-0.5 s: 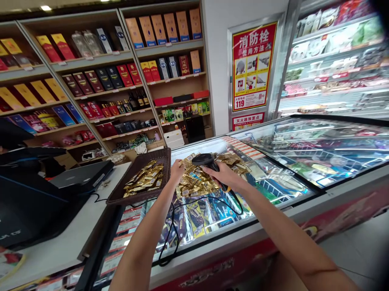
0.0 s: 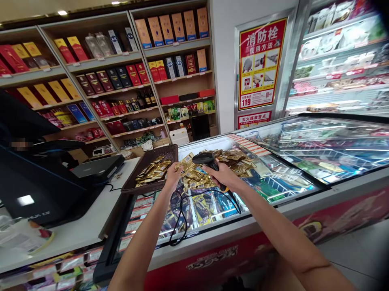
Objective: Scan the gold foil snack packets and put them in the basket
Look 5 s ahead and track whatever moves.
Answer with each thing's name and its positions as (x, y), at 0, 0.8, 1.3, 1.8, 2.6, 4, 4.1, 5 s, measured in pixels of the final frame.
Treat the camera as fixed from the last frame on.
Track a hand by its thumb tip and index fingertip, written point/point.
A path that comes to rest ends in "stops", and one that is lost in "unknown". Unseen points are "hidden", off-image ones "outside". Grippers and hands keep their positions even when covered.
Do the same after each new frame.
black handheld barcode scanner: (208, 161) (218, 170) (236, 170) (234, 172) (219, 178) (242, 175) (242, 175) (224, 183)
gold foil snack packet: hidden hidden hidden hidden hidden (199, 180) (199, 177) (195, 170)
right hand: (204, 167)/(211, 173) (215, 177)/(221, 183) (234, 180)/(238, 185) (233, 181)/(237, 186) (217, 188)/(221, 189) (239, 184)/(244, 189) (240, 184)/(244, 189) (223, 195)/(226, 194)

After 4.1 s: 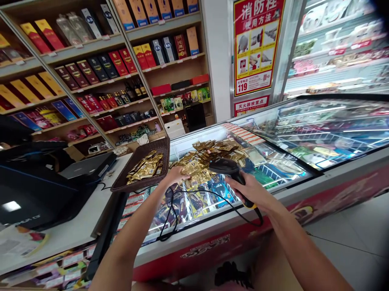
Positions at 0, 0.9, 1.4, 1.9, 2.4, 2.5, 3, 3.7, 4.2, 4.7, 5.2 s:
black handheld barcode scanner: (229, 169) (210, 179) (205, 181) (170, 168) (185, 157) (193, 157) (207, 150) (170, 156) (172, 153) (186, 140) (187, 139)
gold foil snack packet: (190, 171) (183, 166) (180, 167) (155, 168) (136, 173) hidden hidden hidden hidden hidden hidden
gold foil snack packet: hidden hidden hidden hidden hidden hidden hidden (143, 163) (144, 160) (152, 159) (148, 164)
left hand: (191, 180)/(185, 172) (178, 162)/(179, 165) (177, 164)/(178, 166) (152, 165)/(153, 168) (162, 165)/(163, 164) (181, 171)/(181, 171) unknown
right hand: (226, 179)/(232, 183) (208, 193)/(212, 190) (202, 194)/(206, 191) (167, 177)/(177, 180) (180, 160)/(187, 165) (189, 160)/(196, 165) (205, 162)/(208, 159) (173, 166)/(173, 160) (175, 162)/(174, 157) (188, 148)/(190, 147) (191, 149)/(192, 146)

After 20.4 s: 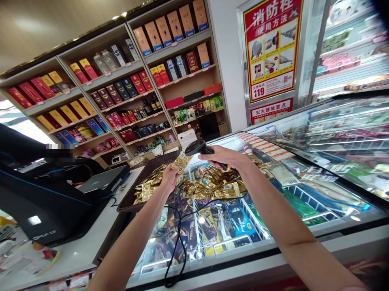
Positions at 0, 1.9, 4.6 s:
black handheld barcode scanner: (199, 148) (208, 139) (211, 134)
right hand: (199, 159)/(211, 161) (205, 148)/(213, 150) (207, 143)/(214, 145)

